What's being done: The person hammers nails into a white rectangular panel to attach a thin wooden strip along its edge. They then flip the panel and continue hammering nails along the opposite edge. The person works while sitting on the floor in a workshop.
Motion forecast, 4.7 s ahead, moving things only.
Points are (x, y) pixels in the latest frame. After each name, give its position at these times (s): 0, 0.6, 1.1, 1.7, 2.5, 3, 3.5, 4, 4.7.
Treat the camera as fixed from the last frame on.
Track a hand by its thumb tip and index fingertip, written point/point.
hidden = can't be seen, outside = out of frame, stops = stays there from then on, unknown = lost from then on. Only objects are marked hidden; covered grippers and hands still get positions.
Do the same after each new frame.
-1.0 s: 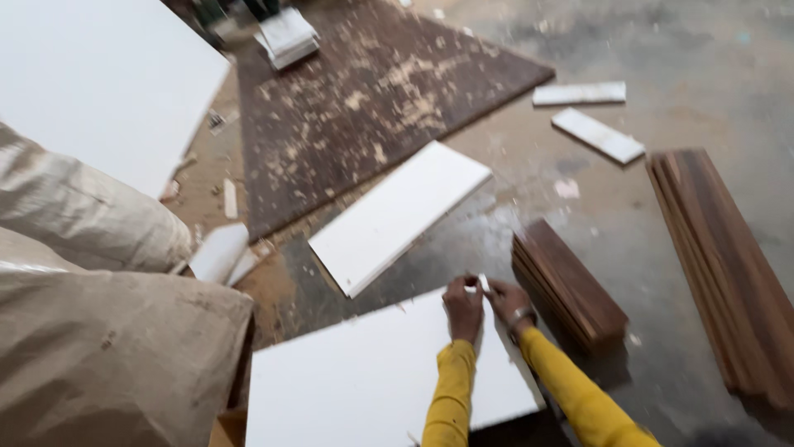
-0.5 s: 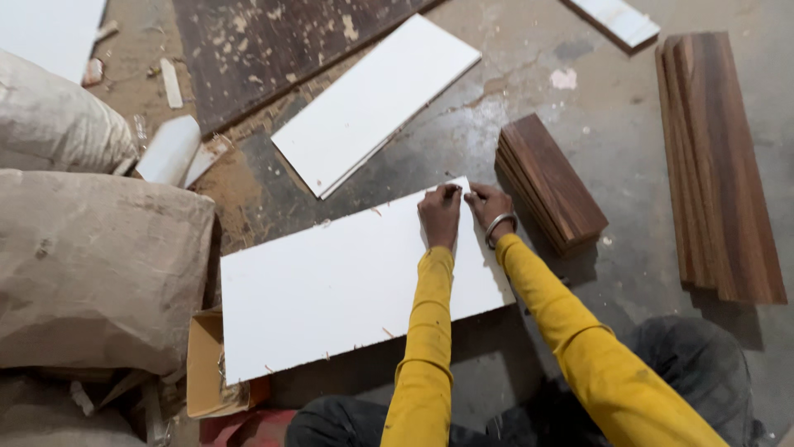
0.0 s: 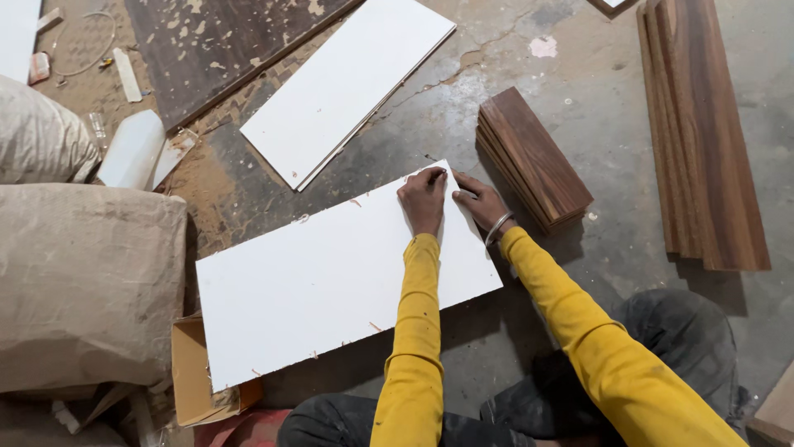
hammer with wooden handle: hidden hidden hidden hidden (560, 329) (533, 245) (470, 164) stops
right hand: (448, 190)/(446, 163) (447, 193)/(446, 166) (444, 197)/(445, 170) (443, 196)/(443, 169) (500, 262)/(508, 226) (537, 266)/(536, 259) (472, 173)/(484, 180) (475, 171)/(486, 171) (482, 169)/(493, 170)

